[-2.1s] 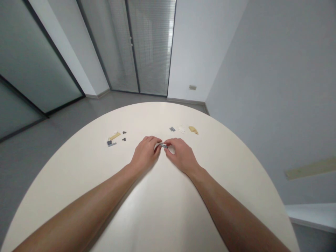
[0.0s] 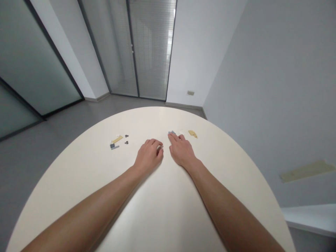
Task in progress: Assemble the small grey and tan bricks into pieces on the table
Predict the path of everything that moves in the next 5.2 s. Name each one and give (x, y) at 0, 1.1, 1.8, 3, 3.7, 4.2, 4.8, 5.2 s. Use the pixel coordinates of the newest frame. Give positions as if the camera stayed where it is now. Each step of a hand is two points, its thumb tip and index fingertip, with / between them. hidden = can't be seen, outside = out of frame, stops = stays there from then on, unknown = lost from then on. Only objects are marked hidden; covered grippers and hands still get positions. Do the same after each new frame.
long tan brick: (117, 139) (117, 139) (117, 139) (117, 139) (118, 144) (133, 145) (150, 146) (161, 147)
left hand: (161, 149)/(163, 147) (161, 149)/(163, 147) (161, 149)/(163, 147) (148, 141)/(140, 134) (148, 141)/(140, 136) (151, 144)/(142, 137) (157, 150)/(161, 141) (157, 149)/(160, 144)
right hand: (173, 144)/(169, 134) (172, 146)/(170, 137) (171, 153)/(170, 142) (172, 153)/(171, 142) (172, 153)/(171, 142) (171, 153)/(170, 143) stops

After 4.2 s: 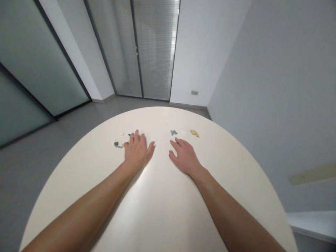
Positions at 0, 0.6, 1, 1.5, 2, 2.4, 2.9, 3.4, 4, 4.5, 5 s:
long tan brick: (135, 143) (151, 145) (162, 145) (165, 147) (165, 147) (166, 143) stops
left hand: (152, 143)/(144, 136) (157, 148)/(162, 140) (158, 148)/(161, 142) (161, 148)/(165, 144) (162, 148)/(163, 146) stops
right hand: (171, 151)/(171, 142) (170, 151)/(170, 141) (170, 150)/(169, 143) (169, 149)/(166, 148) (170, 148)/(167, 146) (171, 145)/(168, 143) (172, 144)/(169, 143) stops

